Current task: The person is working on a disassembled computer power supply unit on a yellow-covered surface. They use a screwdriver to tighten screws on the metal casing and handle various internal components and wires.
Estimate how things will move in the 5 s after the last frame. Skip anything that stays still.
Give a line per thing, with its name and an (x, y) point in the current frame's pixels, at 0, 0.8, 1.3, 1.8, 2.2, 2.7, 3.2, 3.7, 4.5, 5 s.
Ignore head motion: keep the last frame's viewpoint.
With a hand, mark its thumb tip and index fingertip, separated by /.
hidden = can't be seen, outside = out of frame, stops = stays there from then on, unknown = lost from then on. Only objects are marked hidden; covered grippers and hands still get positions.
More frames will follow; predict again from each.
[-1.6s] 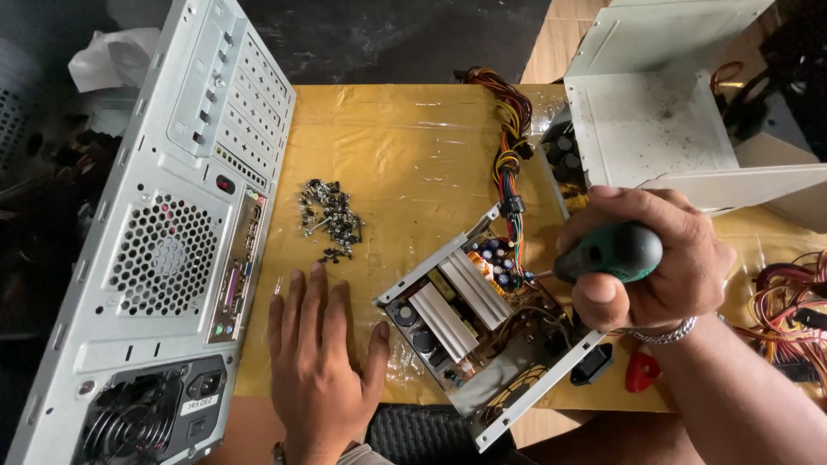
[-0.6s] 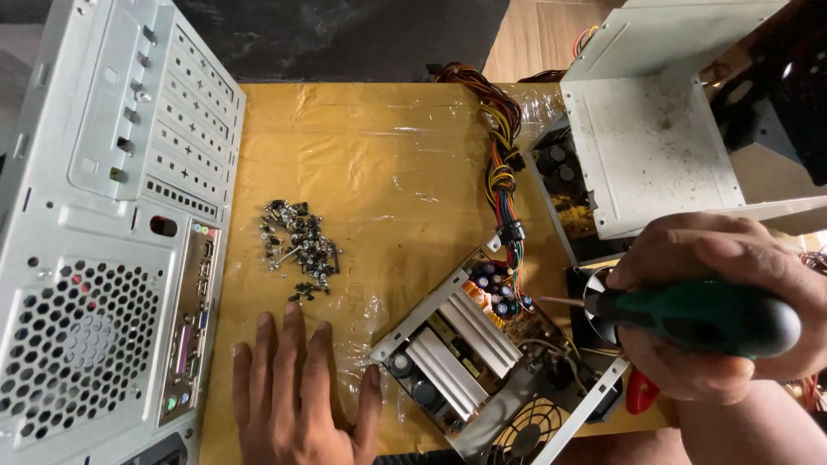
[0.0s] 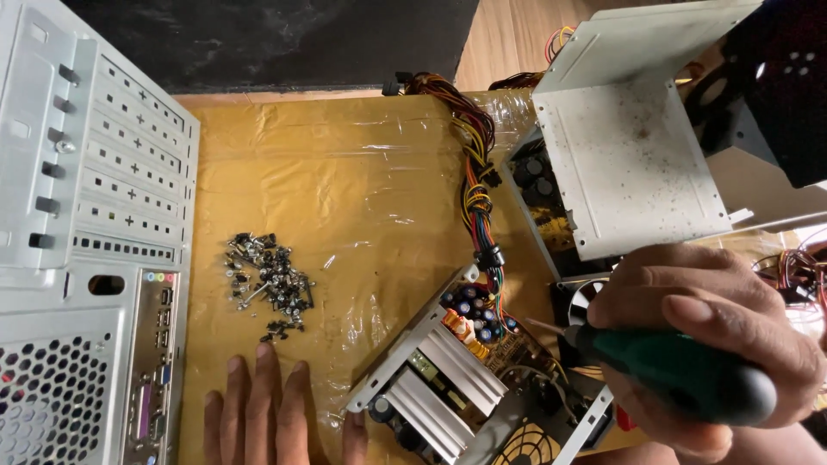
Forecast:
green-handled screwdriver: (659, 366) (759, 436) outside outside outside outside hidden hidden hidden hidden
open power supply unit with circuit board and wires: (476, 394) (476, 394) (476, 394) (452, 405) (435, 403) (431, 395) (434, 411) (434, 412) stops
left hand: (358, 413)/(304, 366) (352, 434)/(300, 396) outside/(314, 448) (362, 441)/(323, 397) (350, 454)/(293, 378) outside/(395, 399) outside/(398, 415) outside/(380, 378) outside/(380, 388) outside/(381, 396)
right hand: (720, 449)/(685, 303) outside/(773, 336) outside outside/(636, 455) outside outside/(544, 430) outside outside outside outside

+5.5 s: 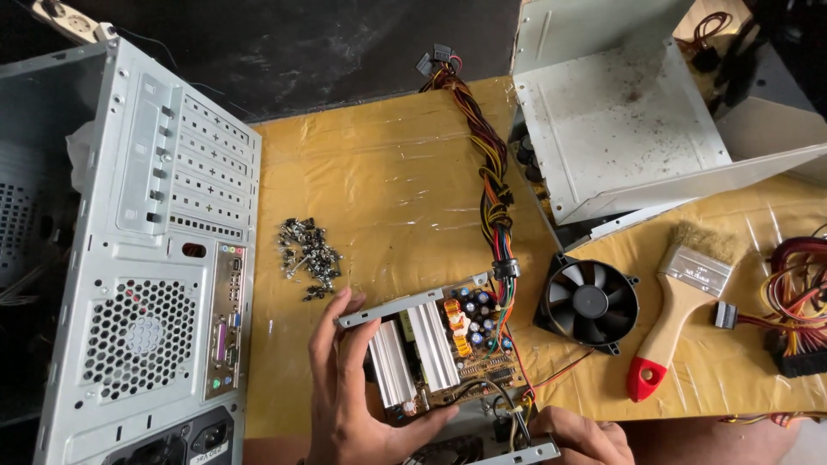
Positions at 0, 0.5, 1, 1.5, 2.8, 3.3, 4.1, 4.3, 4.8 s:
open power supply unit with circuit board and wires: (446, 375) (445, 373) (443, 376) (443, 376) (441, 379) (437, 381) (460, 348) stops
left hand: (453, 412)/(374, 321) (449, 414)/(375, 317) (440, 411)/(377, 318) (444, 421)/(378, 316) (443, 425)/(369, 330) (435, 439)/(361, 330) (310, 324)/(288, 299) (315, 316)/(290, 292) (301, 293)/(274, 259)
right hand: (542, 438)/outside (541, 434)/(535, 463) (542, 438)/outside (547, 438)/(538, 462) outside/(541, 445) (510, 460)/(541, 449) (521, 434)/(546, 434) (515, 427)/(542, 435) (506, 430)/(542, 439)

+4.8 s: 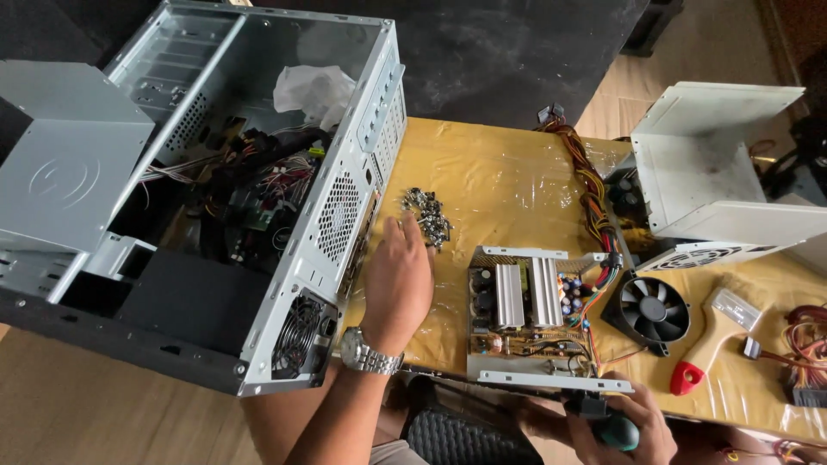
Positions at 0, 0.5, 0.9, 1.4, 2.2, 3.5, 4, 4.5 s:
left hand: (416, 245)/(408, 211) (412, 284)/(410, 246) (418, 302)/(421, 262) (432, 290)/(419, 267) (436, 284)/(413, 263) (452, 290)/(428, 257) stops
right hand: (569, 394)/(605, 400) (566, 396)/(605, 402) (566, 397)/(608, 409) (570, 398)/(609, 404) (585, 402)/(609, 402) stops

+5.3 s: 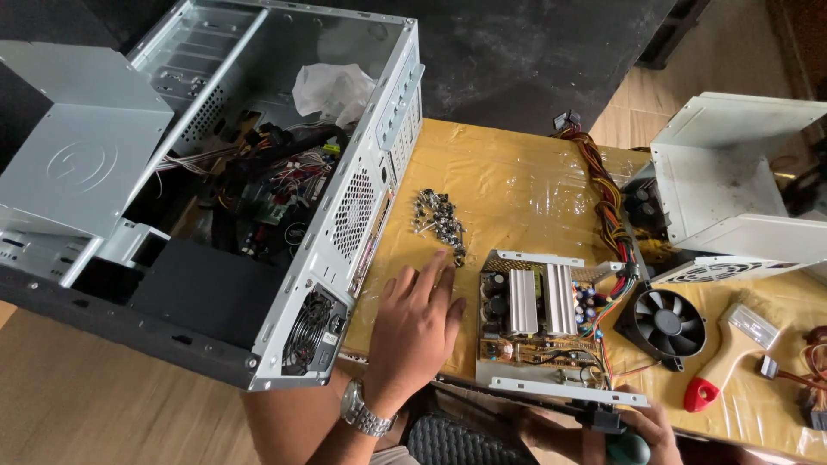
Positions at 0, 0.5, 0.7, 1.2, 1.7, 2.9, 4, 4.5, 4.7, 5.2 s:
left hand: (464, 297)/(451, 268) (467, 300)/(455, 267) (466, 303)/(454, 268) (458, 301)/(461, 271) (467, 308)/(442, 317) (469, 307)/(452, 278) (468, 302)/(463, 249) (483, 296)/(435, 245) (480, 298)/(434, 247) (481, 305)/(451, 255)

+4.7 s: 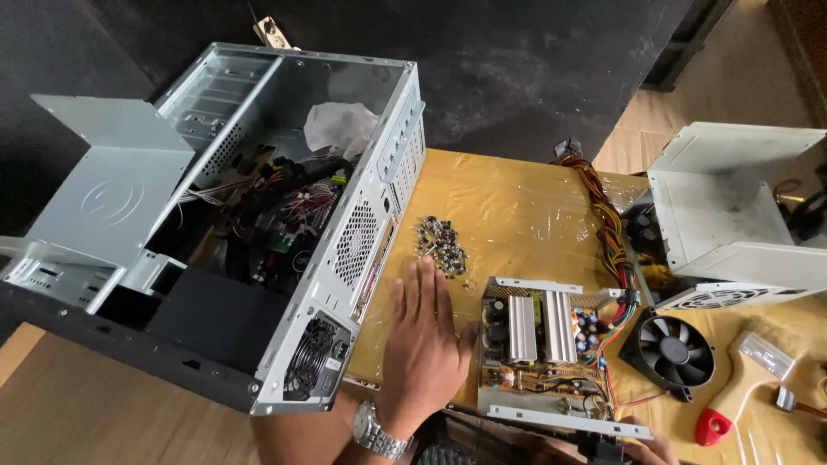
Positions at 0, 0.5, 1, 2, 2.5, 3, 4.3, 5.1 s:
green-handled screwdriver: hidden hidden hidden hidden hidden outside outside (795, 389)
left hand: (482, 321)/(437, 272) (483, 328)/(453, 280) (485, 328)/(449, 282) (483, 323)/(437, 274) (477, 316)/(437, 267) (480, 317)/(432, 270) (480, 324)/(443, 272) (491, 355)/(483, 306)

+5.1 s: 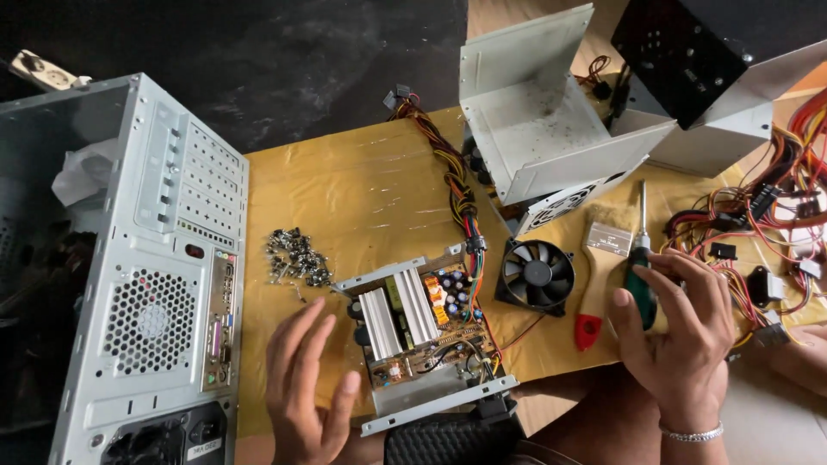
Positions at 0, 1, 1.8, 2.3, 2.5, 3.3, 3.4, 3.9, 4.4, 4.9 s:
left hand: (348, 370)/(330, 319) (411, 375)/(352, 301) (401, 371)/(359, 307) (397, 370)/(358, 307) (396, 371)/(357, 307) (393, 370)/(353, 309) stops
right hand: (624, 290)/(636, 272) (495, 350)/(501, 338) (496, 347)/(492, 330) (494, 350)/(494, 334) (493, 354)/(496, 341) (489, 352)/(516, 353) stops

